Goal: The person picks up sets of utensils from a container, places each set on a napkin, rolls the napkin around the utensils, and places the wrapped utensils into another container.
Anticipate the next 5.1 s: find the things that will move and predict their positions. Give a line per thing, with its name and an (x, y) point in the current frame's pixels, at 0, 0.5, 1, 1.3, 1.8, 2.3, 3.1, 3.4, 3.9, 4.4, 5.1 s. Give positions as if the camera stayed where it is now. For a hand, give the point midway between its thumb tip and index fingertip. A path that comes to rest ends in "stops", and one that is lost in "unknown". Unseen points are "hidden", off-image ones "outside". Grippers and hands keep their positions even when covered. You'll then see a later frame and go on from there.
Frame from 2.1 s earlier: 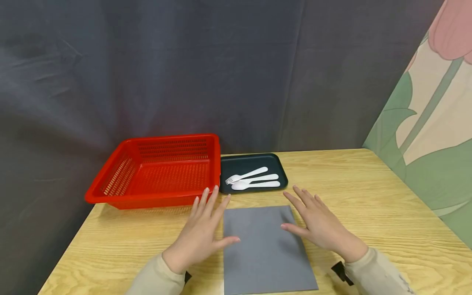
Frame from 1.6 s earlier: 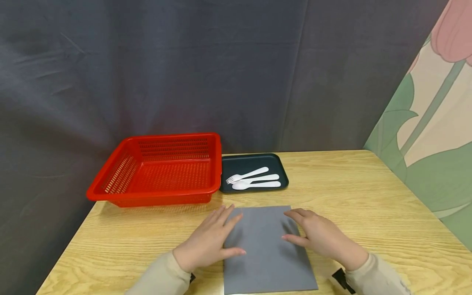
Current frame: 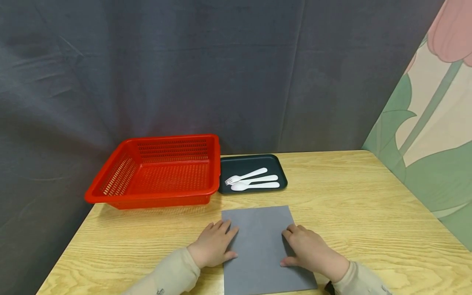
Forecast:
left hand: (243, 243) (243, 243) (242, 245) (242, 248) (240, 251) (238, 254) (239, 257) (239, 258) (239, 260) stops
right hand: (288, 251) (288, 250) (288, 248) (287, 247) (286, 245) stops

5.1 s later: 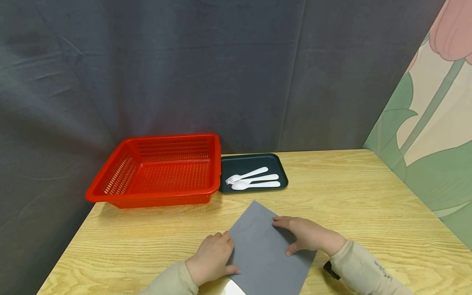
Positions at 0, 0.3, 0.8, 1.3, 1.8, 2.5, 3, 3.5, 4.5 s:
left hand: (240, 262) (239, 263) (238, 262) (237, 262) (238, 249) (241, 255) stops

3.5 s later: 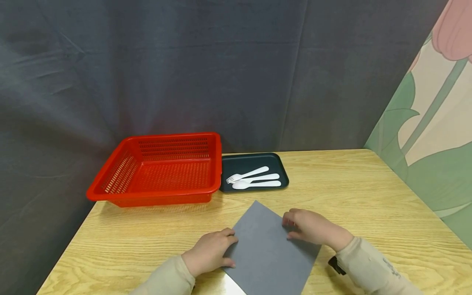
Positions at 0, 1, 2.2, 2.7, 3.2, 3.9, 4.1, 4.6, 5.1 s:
right hand: (290, 233) (290, 214) (291, 204) (289, 199) (289, 196) (286, 193) (286, 192) (283, 188) (280, 186)

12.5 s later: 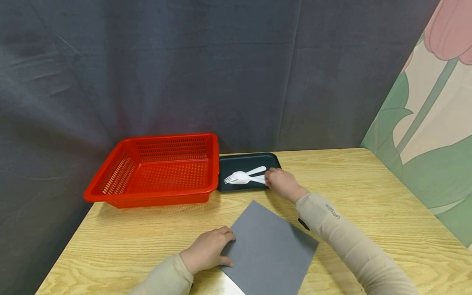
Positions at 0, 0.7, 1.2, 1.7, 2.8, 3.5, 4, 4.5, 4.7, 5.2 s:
white plastic spoon: (255, 179) (255, 179) (256, 180) (258, 181) (259, 185) (259, 187) (258, 189) (258, 191) (256, 193) (255, 196)
right hand: (272, 183) (273, 185) (274, 187) (274, 189) (273, 194) (271, 196) (270, 198) (267, 201) (265, 203) (263, 207)

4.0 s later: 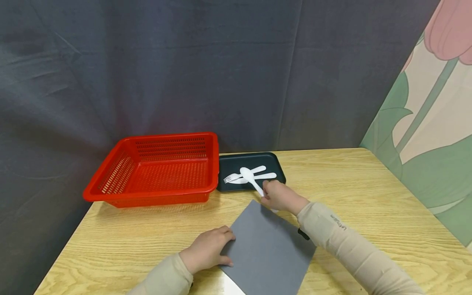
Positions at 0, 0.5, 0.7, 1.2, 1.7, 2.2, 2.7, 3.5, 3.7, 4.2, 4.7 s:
white plastic spoon: (258, 188) (258, 190) (256, 192) (255, 196) (255, 199) (255, 204) (254, 209) (252, 213) (252, 213) (251, 215) (249, 218)
right hand: (270, 198) (267, 201) (265, 202) (263, 206) (263, 209) (261, 213) (260, 218) (258, 223) (258, 224) (258, 226) (256, 228)

